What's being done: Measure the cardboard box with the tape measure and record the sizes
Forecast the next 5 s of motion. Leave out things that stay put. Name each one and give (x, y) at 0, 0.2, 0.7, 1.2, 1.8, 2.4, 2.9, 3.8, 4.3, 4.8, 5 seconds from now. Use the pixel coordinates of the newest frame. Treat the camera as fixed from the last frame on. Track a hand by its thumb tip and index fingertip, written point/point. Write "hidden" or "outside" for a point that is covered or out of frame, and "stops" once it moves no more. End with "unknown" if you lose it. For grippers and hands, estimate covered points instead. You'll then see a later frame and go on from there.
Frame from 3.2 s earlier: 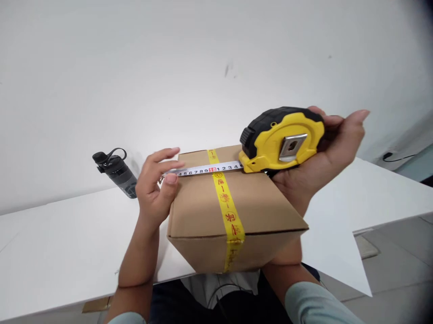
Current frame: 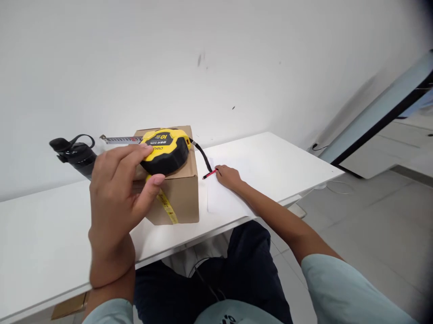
red and black pen: (210, 174) (204, 165) (216, 157) (217, 167) stops
left hand: (161, 177)/(157, 148) (157, 176)/(156, 152) (162, 171)/(160, 144) (163, 173)/(162, 144) (166, 175)/(162, 144) (165, 173)/(163, 144) (167, 172)/(165, 144) (162, 170)/(166, 141) (162, 169)/(168, 142) (171, 172)/(163, 144) (168, 168)/(163, 144)
right hand: (212, 175)/(215, 169) (208, 166)/(209, 166) (213, 159)/(211, 157) (204, 168)/(208, 168) (206, 170)/(208, 171) stops

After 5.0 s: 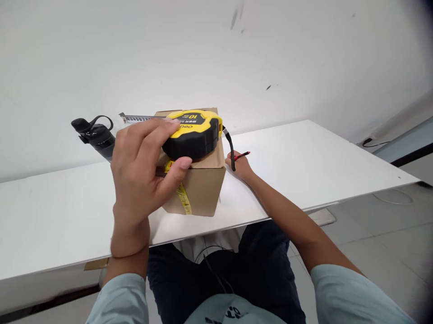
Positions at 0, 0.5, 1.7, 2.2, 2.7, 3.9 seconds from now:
brown cardboard box with yellow tape: (194, 173) (194, 173) (194, 173) (194, 173) (194, 173) (173, 188)
yellow and black tape measure: (191, 134) (191, 134) (192, 133) (194, 133) (193, 133) (180, 144)
left hand: (186, 156)/(181, 125) (188, 158)/(182, 125) (183, 157)/(187, 125) (187, 162)/(189, 122) (191, 162)/(188, 121) (132, 139)/(129, 112)
right hand: (227, 162)/(230, 162) (227, 162)/(231, 162) (227, 161)/(230, 161) (226, 160)/(231, 160) (225, 160)/(229, 160) (215, 182)/(191, 125)

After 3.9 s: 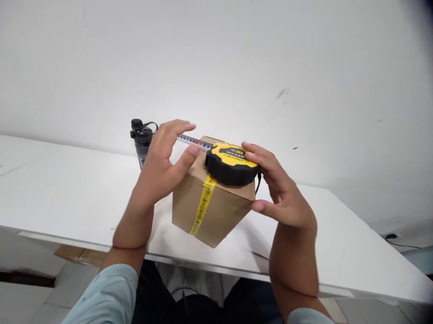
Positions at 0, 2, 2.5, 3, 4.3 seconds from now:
brown cardboard box with yellow tape: (211, 196) (220, 189) (226, 191) (228, 187) (229, 184)
yellow and black tape measure: (232, 164) (288, 161) (308, 166) (334, 174) (324, 158)
left hand: (200, 148)/(198, 128) (202, 150)/(199, 138) (202, 179)/(202, 150) (206, 166)/(214, 157) (199, 152)/(193, 128)
right hand: (248, 205)/(247, 154) (309, 157)/(313, 137) unknown

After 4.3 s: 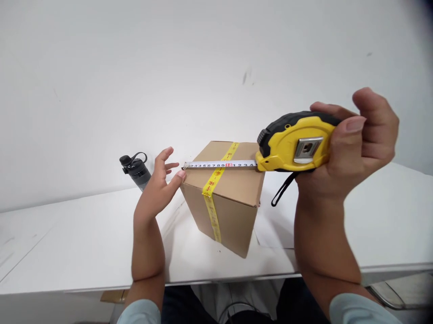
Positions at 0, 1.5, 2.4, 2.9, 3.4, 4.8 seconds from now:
brown cardboard box with yellow tape: (223, 193) (234, 200) (235, 197) (235, 197) (235, 197) (230, 194)
yellow and black tape measure: (299, 142) (297, 144) (302, 142) (323, 139) (322, 140) (311, 137)
left hand: (183, 172)/(171, 150) (189, 189)/(184, 158) (199, 205)/(205, 172) (199, 204)/(204, 172) (197, 203)/(203, 172) (188, 190)/(190, 156)
right hand: (354, 122)/(358, 98) (354, 129)/(390, 93) (353, 123)/(382, 85) (378, 107)/(373, 96) (383, 116)/(350, 110) (365, 113)/(347, 112)

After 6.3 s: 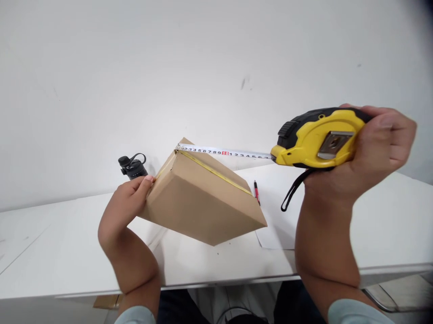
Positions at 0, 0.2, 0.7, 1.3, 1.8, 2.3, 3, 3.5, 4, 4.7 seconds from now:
brown cardboard box with yellow tape: (202, 193) (202, 195) (204, 195) (228, 210) stops
yellow and black tape measure: (321, 139) (311, 140) (292, 144) (249, 166) (245, 170) (241, 174) (248, 176) (252, 171) (255, 168) (279, 162)
left hand: (152, 175)/(156, 192) (155, 171)/(161, 180) (159, 183)/(162, 164) (161, 173)/(157, 169) (203, 180)/(203, 179) (204, 184)/(202, 176) (206, 186)/(203, 178) (203, 182)/(201, 177) (202, 183)/(203, 178) (200, 182)/(200, 177)
right hand: (387, 119)/(361, 118) (376, 118)/(346, 118) (339, 123)/(317, 123) (265, 148)/(257, 145) (256, 150)/(246, 149) (237, 165)/(234, 157) (232, 169)/(234, 153) (253, 147)/(244, 159) (267, 139)/(254, 159) (286, 133)/(281, 152)

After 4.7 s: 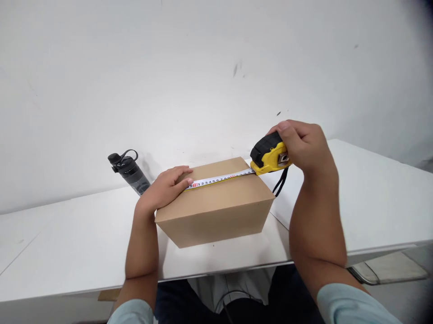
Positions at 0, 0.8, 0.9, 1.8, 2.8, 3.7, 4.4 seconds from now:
right hand: (277, 122)/(273, 142) (273, 123)/(273, 142) (273, 122)/(273, 141) (270, 122)/(269, 141) (266, 122)/(263, 137) (268, 123)/(264, 133) (285, 127)/(291, 116)

